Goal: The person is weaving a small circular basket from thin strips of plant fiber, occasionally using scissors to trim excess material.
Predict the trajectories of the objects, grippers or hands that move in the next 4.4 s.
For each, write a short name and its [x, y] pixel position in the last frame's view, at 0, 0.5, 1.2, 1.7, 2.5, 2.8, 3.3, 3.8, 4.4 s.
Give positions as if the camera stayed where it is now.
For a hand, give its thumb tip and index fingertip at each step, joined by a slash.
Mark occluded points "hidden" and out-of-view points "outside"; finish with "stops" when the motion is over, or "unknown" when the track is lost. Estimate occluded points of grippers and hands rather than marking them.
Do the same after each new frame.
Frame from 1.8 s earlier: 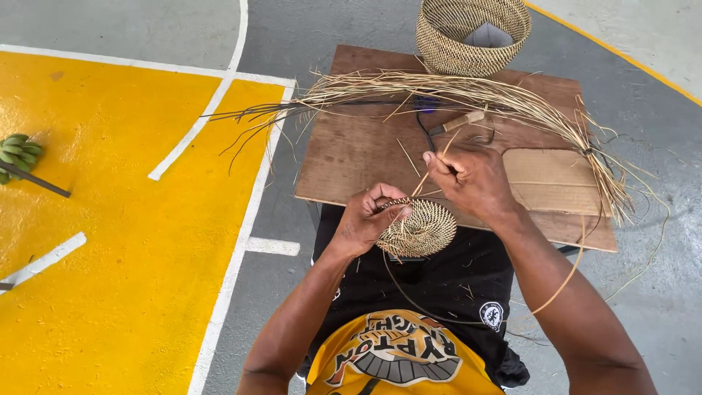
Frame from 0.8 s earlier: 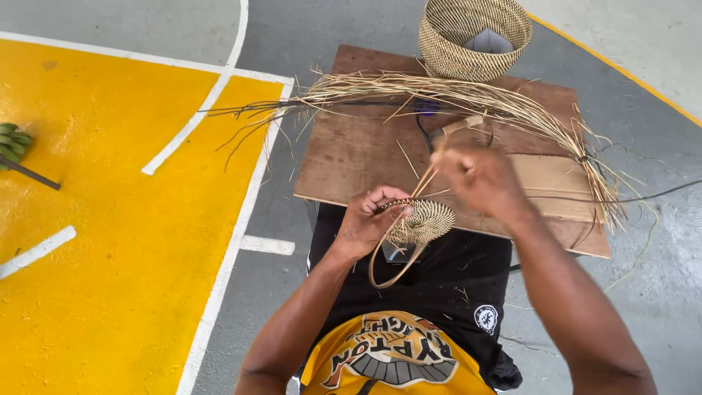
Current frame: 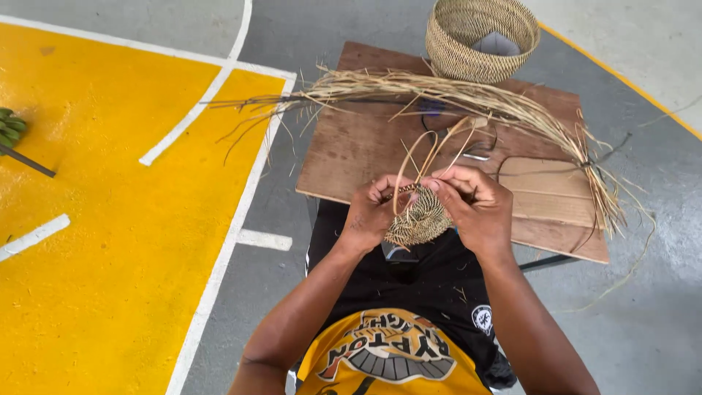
small round woven basket piece: [417, 217] [419, 219] [416, 221] [424, 225] [427, 232] [428, 226] [426, 229] [425, 234] [414, 227]
long fiber weaving strip: [444, 137] [450, 135] [452, 146] [439, 177] [459, 166] [427, 285] [458, 328] [490, 308] [567, 231]
left hand: [415, 196]/[415, 188] [419, 198]/[419, 189] [417, 200]/[420, 191] [413, 215]/[415, 204] [412, 219]/[415, 209] [415, 213]/[418, 204] [413, 217]/[415, 206] [411, 219]/[413, 212] [405, 216]/[409, 206]
right hand: [434, 185]/[437, 175] [436, 182]/[440, 173] [417, 195]/[428, 192] [443, 185]/[445, 179] [477, 144]/[464, 136] [428, 180]/[425, 162] [426, 184]/[422, 180] [468, 127]/[470, 138] [424, 207]/[421, 202]

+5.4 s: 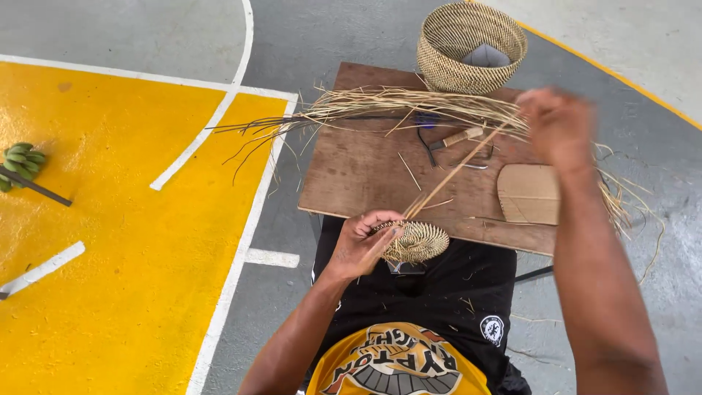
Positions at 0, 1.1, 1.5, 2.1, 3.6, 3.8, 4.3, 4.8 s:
long fiber weaving strip: [461, 165] [437, 146] [425, 161] [410, 156] [420, 212] [456, 176] [483, 174] [446, 179]
left hand: [398, 231]/[403, 220] [402, 216]/[405, 206] [402, 215]/[405, 204] [401, 222]/[405, 211] [401, 232]/[408, 221] [402, 235]/[405, 223] stops
right hand: [528, 97]/[519, 103] [418, 202]/[421, 192] [409, 209]/[413, 202] [410, 206]/[417, 193] [414, 199]/[429, 204] [479, 140]/[470, 139] [439, 182]/[445, 182] [452, 149]/[460, 163]

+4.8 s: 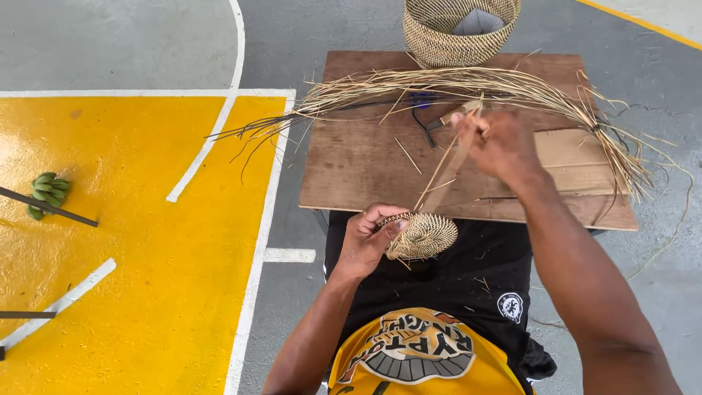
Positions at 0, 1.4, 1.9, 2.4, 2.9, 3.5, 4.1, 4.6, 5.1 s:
small round woven basket piece: [420, 236] [416, 224] [415, 222] [409, 226] [409, 226] [410, 231] [420, 229] stops
long fiber weaving strip: [448, 159] [474, 268] [491, 109] [432, 138] [433, 138] [435, 159] [431, 168] [417, 187] [396, 216]
left hand: [403, 224]/[406, 214] [400, 220]/[406, 207] [398, 210]/[402, 196] [401, 209]/[404, 195] [405, 210]/[407, 197] [405, 214]/[410, 200] [404, 219]/[407, 204] [405, 225]/[410, 209] [407, 227]/[413, 212]
right hand: [451, 127]/[462, 141] [413, 188]/[417, 185] [630, 50]/[619, 59] [422, 194]/[423, 184] [420, 198]/[420, 186] [415, 206]/[419, 201] [431, 197]/[434, 189] [414, 190]/[428, 186] [411, 189]/[429, 190]

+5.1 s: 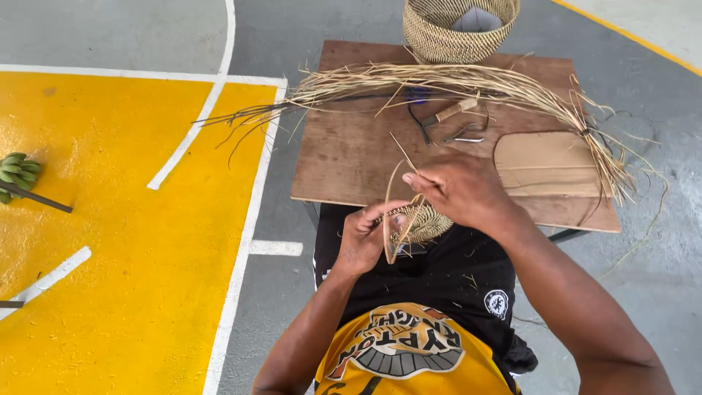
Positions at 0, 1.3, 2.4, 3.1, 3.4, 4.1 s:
long fiber weaving strip: [393, 208] [468, 131] [563, 205] [451, 160] [475, 128] [378, 145]
left hand: [402, 220]/[408, 206] [402, 224]/[406, 211] [400, 231]/[413, 213] [401, 225]/[409, 211] [397, 220]/[406, 203] [394, 210]/[394, 195]
right hand: [409, 182]/[426, 185] [512, 48]/[532, 86] [428, 216]/[426, 211] [491, 103]/[488, 107] [650, 36]/[635, 43] [441, 210]/[443, 197]

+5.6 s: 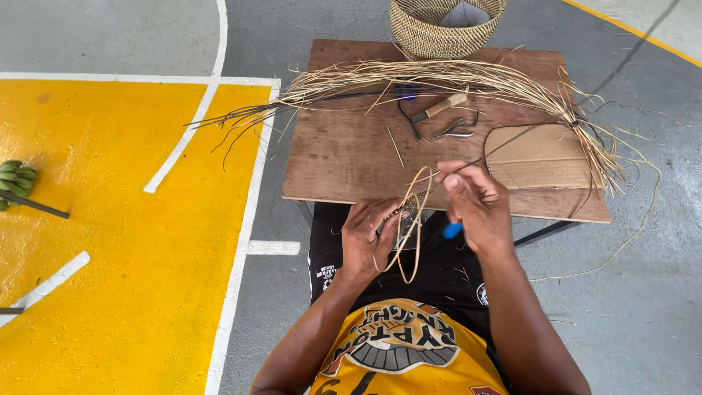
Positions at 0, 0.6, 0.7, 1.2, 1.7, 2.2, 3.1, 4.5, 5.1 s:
small round woven basket piece: [397, 219] [395, 217] [397, 217] [403, 220] [407, 218] [407, 221] [404, 229] [387, 196] [385, 199]
long fiber weaving strip: [417, 203] [425, 205] [417, 198] [407, 184] [403, 196] [412, 172] [414, 141] [441, 165] [434, 168]
blue-handled cutting tool: [454, 229] hidden hidden hidden [495, 158] [502, 145] hidden [400, 223] [406, 229]
left hand: [401, 215]/[400, 201] [401, 218]/[401, 203] [401, 220]/[401, 205] [401, 216]/[400, 213] [400, 214]/[395, 210] [396, 217]/[397, 210] [393, 215]/[387, 209] [384, 200]/[379, 195] [387, 207]/[382, 196]
right hand: [449, 180]/[443, 173] [412, 213]/[416, 197] [417, 209]/[421, 187] [402, 177]/[424, 189] [415, 161]/[430, 166] [413, 139]/[432, 151] [439, 88]/[439, 69] [393, 238]/[396, 202] [392, 242]/[397, 203]

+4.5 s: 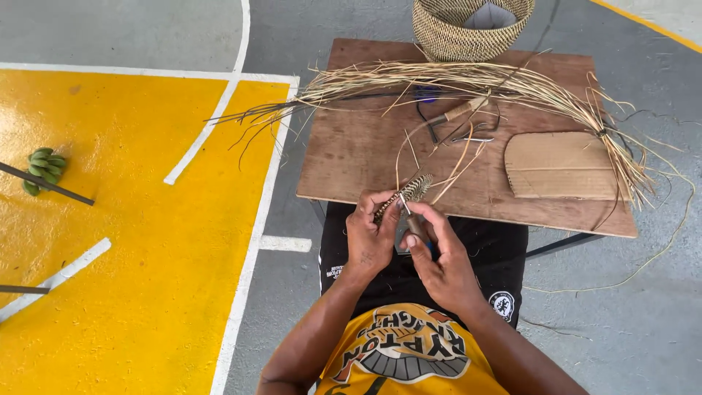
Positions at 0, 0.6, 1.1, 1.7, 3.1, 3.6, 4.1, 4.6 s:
long fiber weaving strip: [458, 167] [451, 170] [442, 142] [442, 135] [446, 143] [447, 148] [443, 143] [433, 138]
left hand: [399, 201]/[395, 196] [402, 208]/[397, 197] [403, 202]/[402, 176] [401, 202]/[400, 179] [400, 207]/[400, 185] [402, 209]/[402, 186] [398, 210]/[398, 191] [392, 211]/[392, 192]
right hand: [408, 240]/[412, 204] [406, 244]/[413, 205] [415, 227]/[409, 200] [415, 235]/[408, 197] [416, 227]/[409, 196] [414, 229]/[412, 197] [421, 224]/[413, 194] [421, 231]/[412, 195]

